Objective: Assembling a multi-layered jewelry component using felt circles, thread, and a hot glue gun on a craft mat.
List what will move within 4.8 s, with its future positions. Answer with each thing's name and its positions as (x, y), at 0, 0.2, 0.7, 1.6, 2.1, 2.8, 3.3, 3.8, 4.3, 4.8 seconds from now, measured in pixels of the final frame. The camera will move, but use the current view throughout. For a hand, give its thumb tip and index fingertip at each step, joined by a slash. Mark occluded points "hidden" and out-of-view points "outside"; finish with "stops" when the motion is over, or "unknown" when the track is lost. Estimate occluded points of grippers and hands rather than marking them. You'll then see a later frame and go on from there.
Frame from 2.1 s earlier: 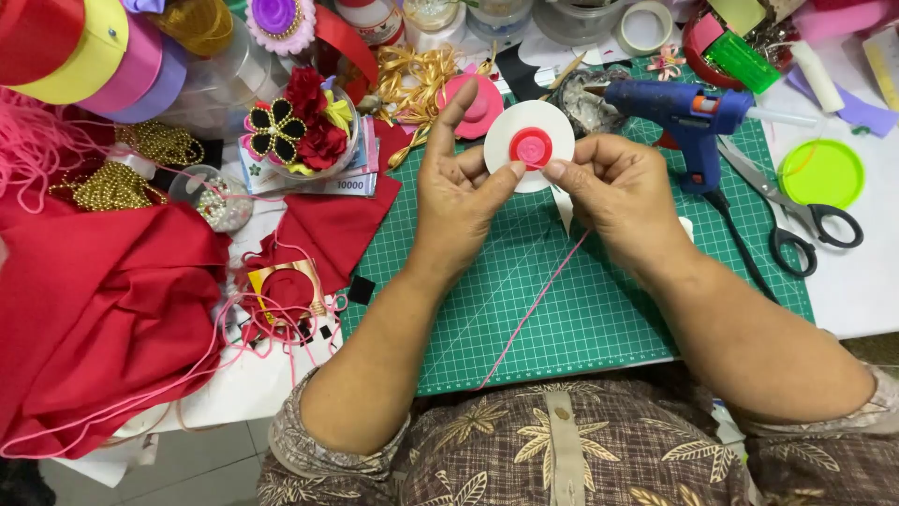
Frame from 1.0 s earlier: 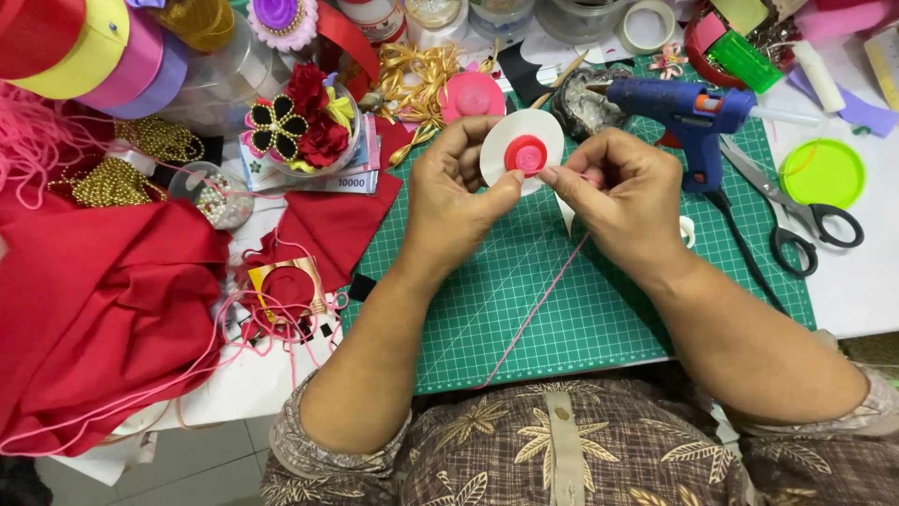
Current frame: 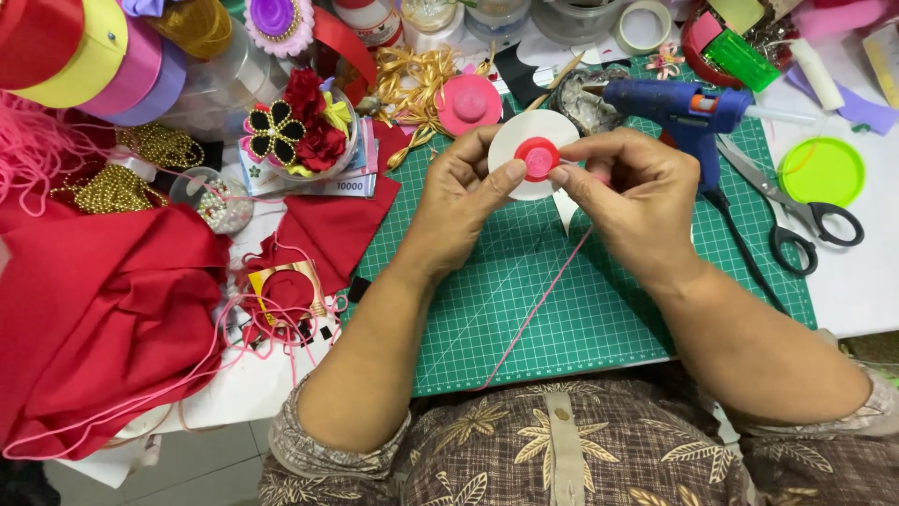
white disc with red cap center: (535, 156) (534, 153) (523, 159) (513, 180) (514, 186) (519, 174) (521, 172) (519, 145) stops
pink cord: (542, 298) (541, 298) (538, 299) (537, 304) (539, 304) (539, 301) (540, 300) (539, 297) (490, 283) (484, 283)
blue hot glue gun: (678, 111) (678, 111) (678, 111) (678, 111) (678, 111) (678, 111) (678, 111) (678, 111) (679, 107) (712, 162)
left hand: (527, 166)/(528, 130) (551, 180)/(533, 135) (543, 185)/(530, 144) (525, 203)/(530, 158) (526, 206)/(520, 140) (534, 192)/(531, 118) (531, 184)/(527, 112) (521, 166)/(489, 89) (525, 169)/(484, 86) (518, 164)/(503, 112)
right hand: (551, 170)/(559, 149) (549, 167)/(561, 147) (541, 172)/(549, 161) (537, 185)/(537, 178) (537, 187)/(528, 171) (540, 181)/(537, 163) (543, 177)/(544, 159) (539, 221)/(529, 217) (675, 163)/(712, 111) (686, 189)/(686, 180)

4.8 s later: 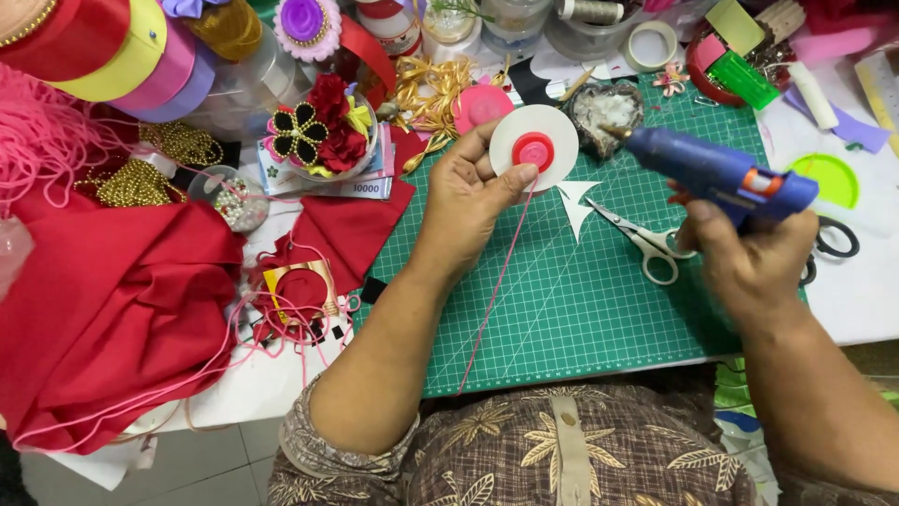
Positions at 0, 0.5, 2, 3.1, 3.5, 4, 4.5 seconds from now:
white disc with red cap center: (534, 148) (536, 149) (541, 153) (529, 145) (523, 142) (522, 141) (517, 137)
blue hot glue gun: (719, 174) (655, 232) (658, 221) (663, 227) (681, 116) (676, 125) (675, 133)
left hand: (535, 171)/(521, 122) (540, 172)/(526, 128) (545, 178)/(531, 131) (531, 167)/(517, 121) (528, 164)/(513, 121) (527, 161)/(512, 116) (522, 157)/(505, 116)
right hand: (694, 199)/(693, 190) (645, 256)/(661, 242) (648, 244)/(671, 237) (653, 245)/(676, 229) (675, 145)/(675, 147) (675, 152)/(675, 147) (756, 222)/outside

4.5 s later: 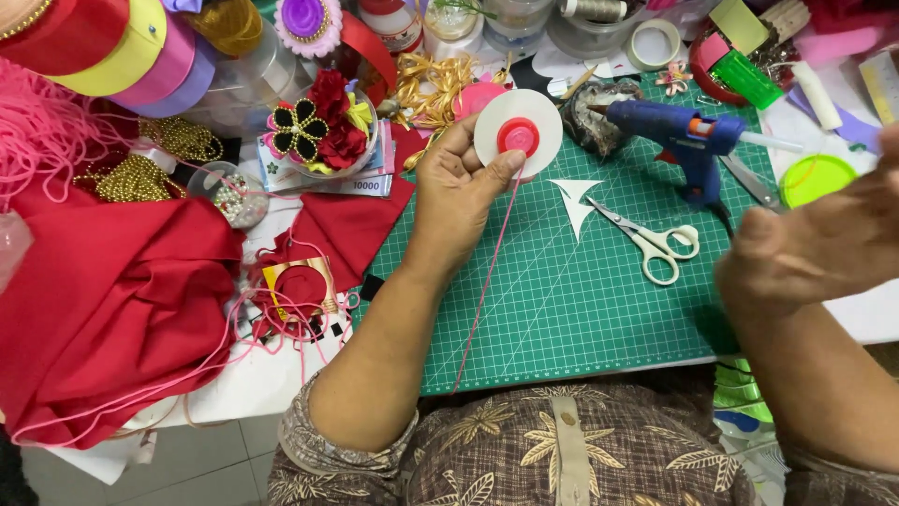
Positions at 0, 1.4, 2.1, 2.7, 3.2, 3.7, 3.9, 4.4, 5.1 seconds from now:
white disc with red cap center: (518, 135) (524, 179) (532, 186) (530, 195) (559, 166) (566, 154) (566, 158) (560, 163) (557, 169)
pink cord: (489, 278) (569, 296) (569, 295) (566, 296) (563, 296) (561, 292) (561, 294) (556, 297) (553, 302)
left hand: (523, 156)/(507, 113) (524, 194)/(526, 134) (531, 199)/(521, 149) (524, 200)/(540, 149) (520, 153)/(530, 108) (562, 179)/(543, 123) (561, 181)/(548, 119) (555, 184)/(544, 122) (547, 187)/(544, 135)
right hand: (758, 222)/outside (566, 194)/(572, 195) (565, 194)/(575, 192) (559, 202)/(579, 197) (574, 177)/(590, 176) (575, 173)/(594, 176) (579, 172)/(597, 175) (571, 184)/(588, 186) (569, 187)/(584, 189)

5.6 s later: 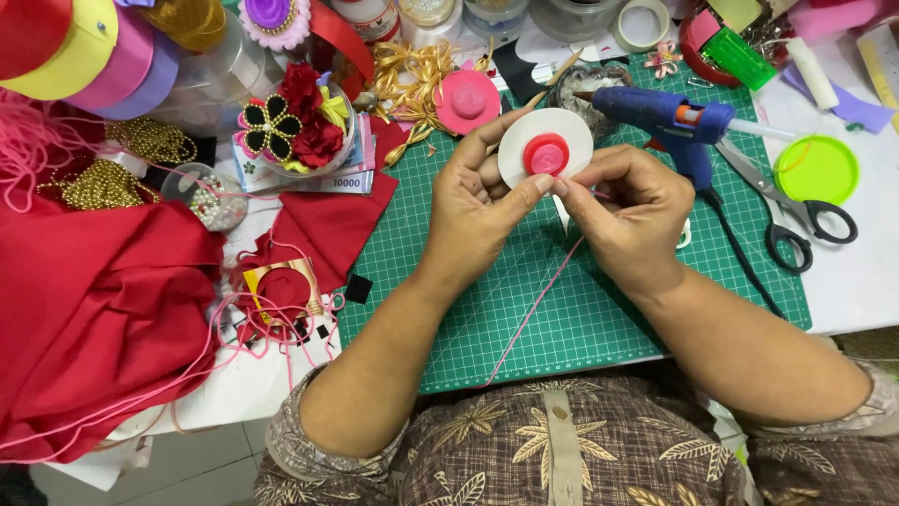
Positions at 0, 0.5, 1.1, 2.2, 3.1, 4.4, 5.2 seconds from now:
white disc with red cap center: (546, 153) (556, 162) (561, 167) (557, 163) (523, 146) (553, 143) (560, 164)
left hand: (552, 176)/(528, 107) (563, 190)/(544, 127) (558, 190)/(549, 132) (557, 189)/(543, 130) (531, 168)/(505, 103) (551, 173)/(534, 122) (557, 187)/(547, 138)
right hand: (554, 177)/(573, 179) (564, 175)/(570, 149) (568, 174)/(572, 150) (565, 168)/(569, 150) (556, 181)/(579, 153) (566, 166)/(568, 177) (565, 174)/(572, 144)

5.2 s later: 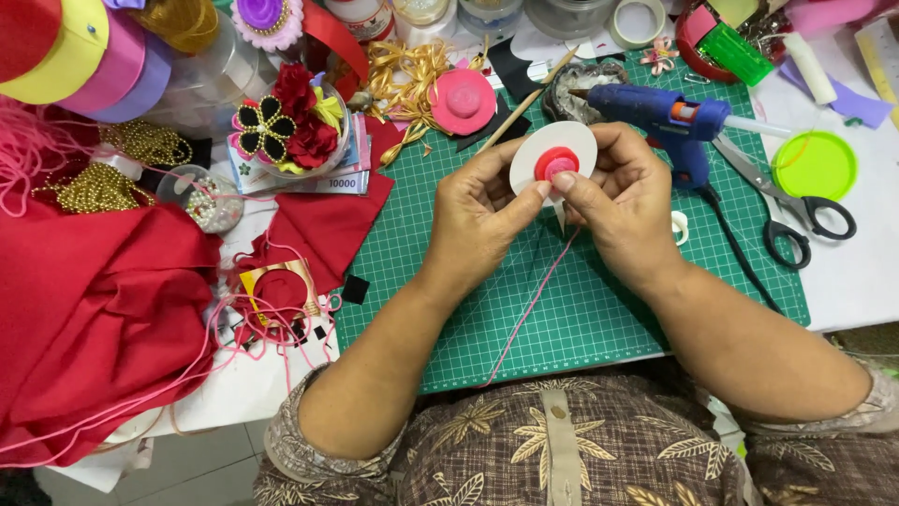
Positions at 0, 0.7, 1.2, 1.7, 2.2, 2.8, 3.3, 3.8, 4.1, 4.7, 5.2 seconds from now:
white disc with red cap center: (555, 163) (561, 167) (527, 136) (530, 140) (524, 138) (529, 145) (528, 147) (525, 144) (529, 148) (556, 167) (511, 128)
pink cord: (535, 298) (540, 300) (536, 302) (537, 301) (536, 303) (536, 303) (536, 303) (538, 303) (534, 291) (502, 290) (474, 281)
left hand: (552, 186)/(542, 137) (557, 191)/(548, 142) (523, 157)/(504, 114) (513, 153)/(503, 122) (510, 148)/(502, 121) (525, 159)/(506, 121) (526, 162)/(506, 125) (521, 160)/(503, 124) (531, 164)/(508, 122) (560, 186)/(542, 137) (501, 152)/(486, 118)
right hand: (560, 173)/(567, 143) (559, 175)/(568, 155) (550, 178)/(573, 158) (546, 180)/(548, 165) (542, 185)/(539, 171) (542, 183)/(540, 172) (539, 183)/(532, 171) (551, 182)/(534, 173) (559, 170)/(573, 139) (562, 171)/(579, 137) (738, 208)/(714, 214)

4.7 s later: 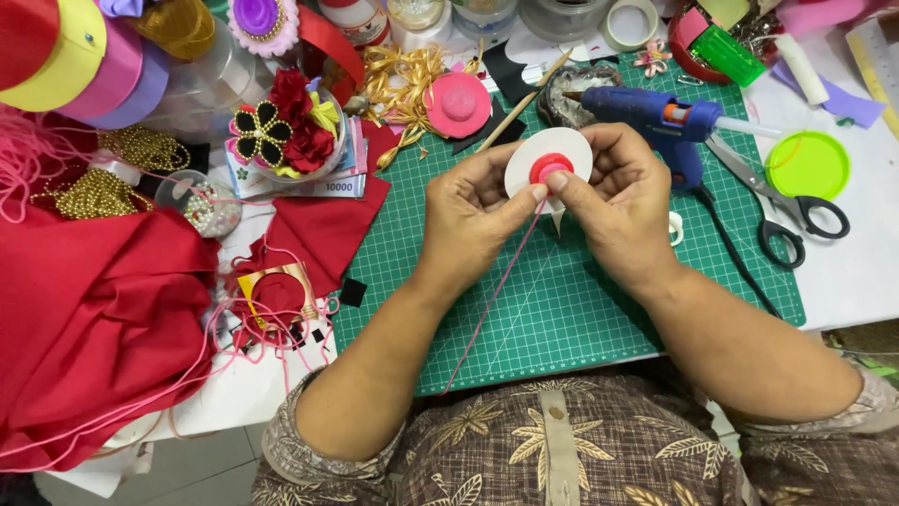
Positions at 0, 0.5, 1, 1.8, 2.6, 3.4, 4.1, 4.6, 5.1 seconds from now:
white disc with red cap center: (549, 169) (504, 131) (497, 134) (514, 132) stops
pink cord: (497, 291) (470, 282) stops
blue hot glue gun: (652, 117) (652, 117) (652, 116) (656, 212) (620, 219) (619, 217) (637, 214) stops
left hand: (553, 187)/(535, 139) (494, 155)/(480, 120) (492, 156)/(478, 135) (498, 150)/(503, 123) (507, 160)/(512, 126) stops
right hand: (555, 173)/(572, 139) (729, 208)/(707, 214) (650, 179)/(682, 131) (638, 242)/(665, 209) (606, 244)/(623, 229) (607, 243)/(627, 229) (623, 238)/(641, 230) stops

